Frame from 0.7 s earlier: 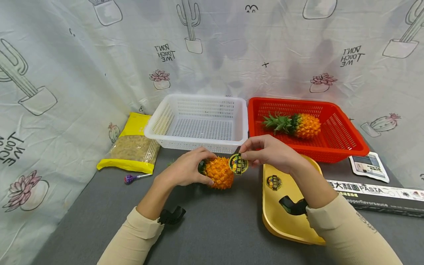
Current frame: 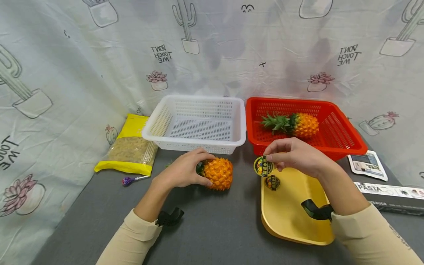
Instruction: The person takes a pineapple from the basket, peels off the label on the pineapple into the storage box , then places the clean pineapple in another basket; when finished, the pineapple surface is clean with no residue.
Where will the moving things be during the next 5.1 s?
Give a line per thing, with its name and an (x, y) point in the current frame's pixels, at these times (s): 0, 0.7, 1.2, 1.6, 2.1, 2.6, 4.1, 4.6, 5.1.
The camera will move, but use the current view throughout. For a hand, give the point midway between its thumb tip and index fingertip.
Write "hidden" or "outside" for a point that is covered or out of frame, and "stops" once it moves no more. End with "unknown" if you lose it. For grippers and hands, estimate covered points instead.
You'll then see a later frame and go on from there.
round black and yellow label: (263, 166) (284, 174) (290, 181) (290, 183) stops
right hand: (265, 160) (286, 167) (289, 176) (290, 179) (292, 177) (276, 165) (216, 168) (214, 173) (210, 172)

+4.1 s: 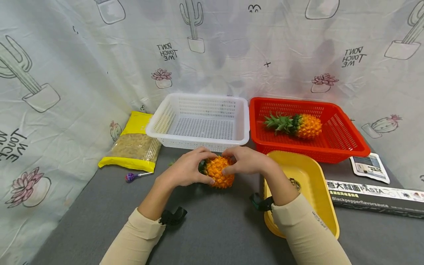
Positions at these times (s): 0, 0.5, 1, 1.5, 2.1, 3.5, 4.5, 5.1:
small orange pineapple with green leaves: (215, 172) (216, 168) (214, 168) (215, 173) (237, 173) (297, 126) (303, 129) (301, 135)
left hand: (215, 170) (214, 168) (213, 167) (208, 154) (199, 142) (201, 139) stops
right hand: (219, 166) (217, 171) (214, 170) (218, 173) (244, 174) (307, 124) (314, 132) (310, 136)

